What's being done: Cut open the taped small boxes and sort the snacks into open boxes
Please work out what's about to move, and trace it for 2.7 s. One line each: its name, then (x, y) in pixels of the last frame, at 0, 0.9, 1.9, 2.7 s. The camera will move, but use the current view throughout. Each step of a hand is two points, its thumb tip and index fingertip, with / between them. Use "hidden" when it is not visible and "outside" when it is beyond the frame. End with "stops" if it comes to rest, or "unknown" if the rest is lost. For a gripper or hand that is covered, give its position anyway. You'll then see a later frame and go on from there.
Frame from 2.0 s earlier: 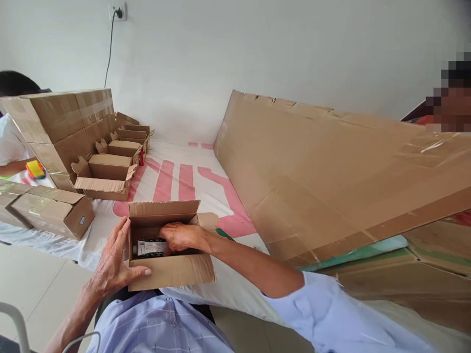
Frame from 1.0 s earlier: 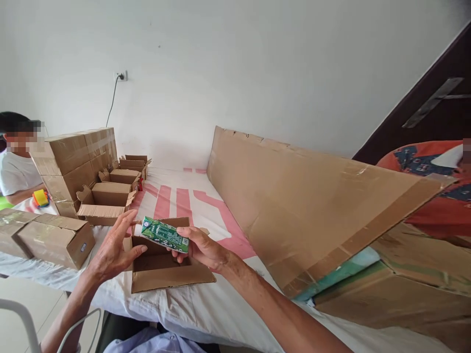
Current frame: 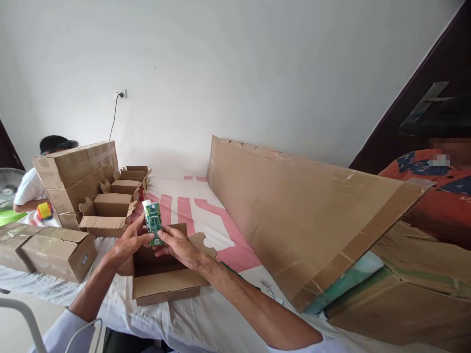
green and white drink carton: (153, 224) (154, 224) (151, 221) (226, 199)
left hand: (158, 234)/(157, 210) (159, 234)/(159, 213) (154, 225)/(158, 212) (115, 219)/(110, 224)
right hand: (156, 231)/(151, 235) (156, 232)/(152, 235) (153, 234)/(153, 231) (222, 206)/(220, 210)

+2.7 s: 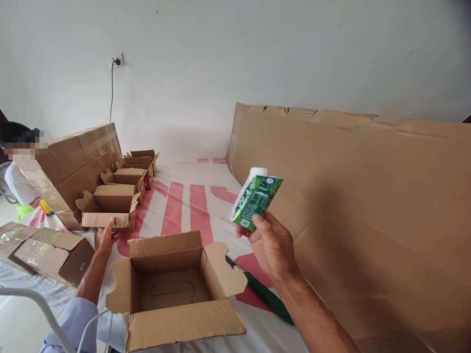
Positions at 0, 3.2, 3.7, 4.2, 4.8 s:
green and white drink carton: (255, 200) (137, 192) (137, 192) (137, 192) hidden
small cardboard box: (175, 289) (175, 289) (175, 289) (153, 248) (128, 201)
left hand: (114, 218)/(110, 222) (139, 193)/(134, 192) (173, 215)/(168, 214) (140, 220)/(146, 225) (119, 183)/(121, 178)

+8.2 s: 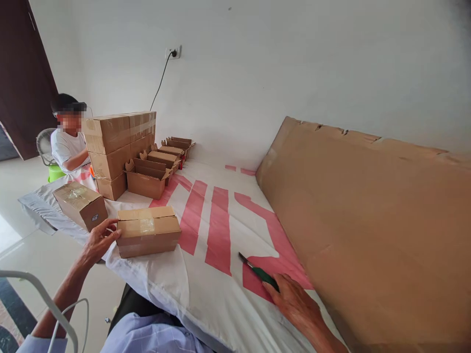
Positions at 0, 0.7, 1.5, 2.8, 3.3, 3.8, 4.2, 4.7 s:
small taped cardboard box: (148, 231) (168, 236) (171, 241) (170, 241) (171, 241) (171, 239) (171, 238) (175, 235)
green utility knife: hidden (206, 233) (170, 224) (160, 219) (160, 217) (191, 218) (248, 248) (272, 271)
left hand: (121, 229)/(121, 222) (139, 232)/(139, 229) (143, 232)/(146, 227) (144, 234)/(148, 225) (143, 234)/(150, 223) (144, 231)/(149, 221) (148, 238)/(151, 214) (149, 250)/(152, 206)

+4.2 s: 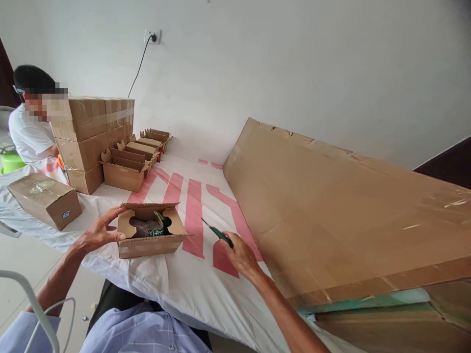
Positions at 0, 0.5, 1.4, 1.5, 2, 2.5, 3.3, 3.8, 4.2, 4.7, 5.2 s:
small taped cardboard box: (151, 231) (155, 229) (152, 233) (152, 233) (154, 242) (154, 241) (156, 244) (164, 246) (160, 243) stops
green utility knife: (219, 234) (233, 251) stops
green and clear bag of beans: (150, 226) (150, 226) (150, 226) (150, 226) (150, 226) (156, 237) (160, 236) (199, 208) (171, 185) (174, 179) (171, 183)
left hand: (127, 234)/(130, 208) (128, 246)/(130, 200) (110, 222)/(112, 200) (110, 228)/(115, 210) (133, 257)/(125, 221) (134, 257)/(125, 218) (137, 259)/(123, 244) (145, 239)/(135, 212) (161, 215)/(154, 199) (161, 204)/(161, 191) (159, 204)/(158, 198)
right hand: (224, 238)/(220, 235) (200, 228)/(198, 225) (196, 227)/(193, 213) (195, 229)/(190, 216) (191, 239)/(182, 235) (164, 234)/(168, 235) (167, 217)/(175, 229) (175, 173)/(193, 183) (180, 140)/(184, 142) (173, 200)/(162, 189) (171, 200)/(164, 194)

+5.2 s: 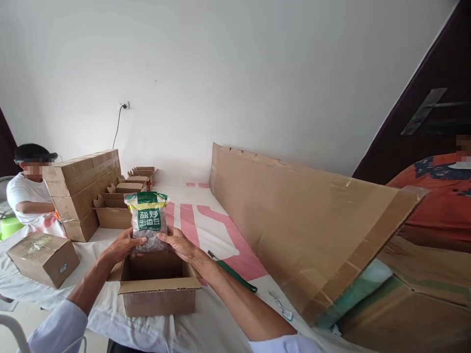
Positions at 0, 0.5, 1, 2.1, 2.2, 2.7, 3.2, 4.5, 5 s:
small taped cardboard box: (158, 282) (158, 282) (158, 282) (158, 282) (158, 282) (158, 282) (158, 282) (152, 258) (118, 231)
green and clear bag of beans: (148, 221) (147, 215) (150, 205) (137, 203) (126, 210) (117, 223) hidden (123, 219) hidden
left hand: (148, 240)/(149, 234) (147, 236)/(148, 226) (145, 229)/(149, 216) (133, 224)/(130, 220) (132, 230)/(127, 230) (131, 228)/(122, 233) unknown
right hand: (156, 235)/(153, 230) (159, 235)/(153, 227) (159, 223)/(153, 216) (151, 213)/(150, 209) (140, 218)/(140, 215) (127, 224)/(127, 223) (161, 218)/(161, 219) (173, 232)/(180, 237) (198, 252)/(198, 254)

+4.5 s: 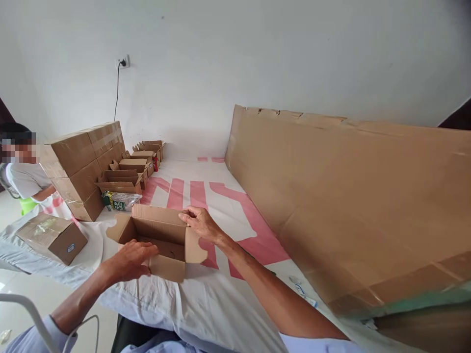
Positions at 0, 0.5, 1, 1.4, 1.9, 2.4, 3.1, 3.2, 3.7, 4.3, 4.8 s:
small taped cardboard box: (156, 243) (119, 214) (115, 212) (106, 214) stops
small taped cardboard box: (52, 238) (52, 238) (52, 238) (52, 238) (104, 261) (149, 271) (157, 268) (156, 268) (164, 273) stops
green utility knife: (247, 259) (247, 259) (247, 259) (247, 259) (247, 259) (247, 260) (248, 246) (246, 242) (200, 245) (196, 247) (194, 255)
left hand: (148, 274)/(158, 261) (105, 222)/(115, 212) (104, 220)/(109, 212) (91, 231)/(82, 212) (112, 248)/(105, 243) (116, 263)/(116, 253) (121, 260)/(122, 253) (122, 259)/(123, 253) (128, 269)/(128, 258) (129, 272)/(132, 263) (130, 269)/(133, 268)
right hand: (179, 215)/(187, 219) (208, 235)/(207, 236) (220, 249)/(218, 248) (241, 269)/(242, 262) (224, 268)/(226, 257) (253, 278)/(255, 269) (255, 256)/(255, 264) (254, 254)/(251, 265) (207, 260)/(202, 269) (204, 257)/(206, 267) (199, 262)/(204, 269)

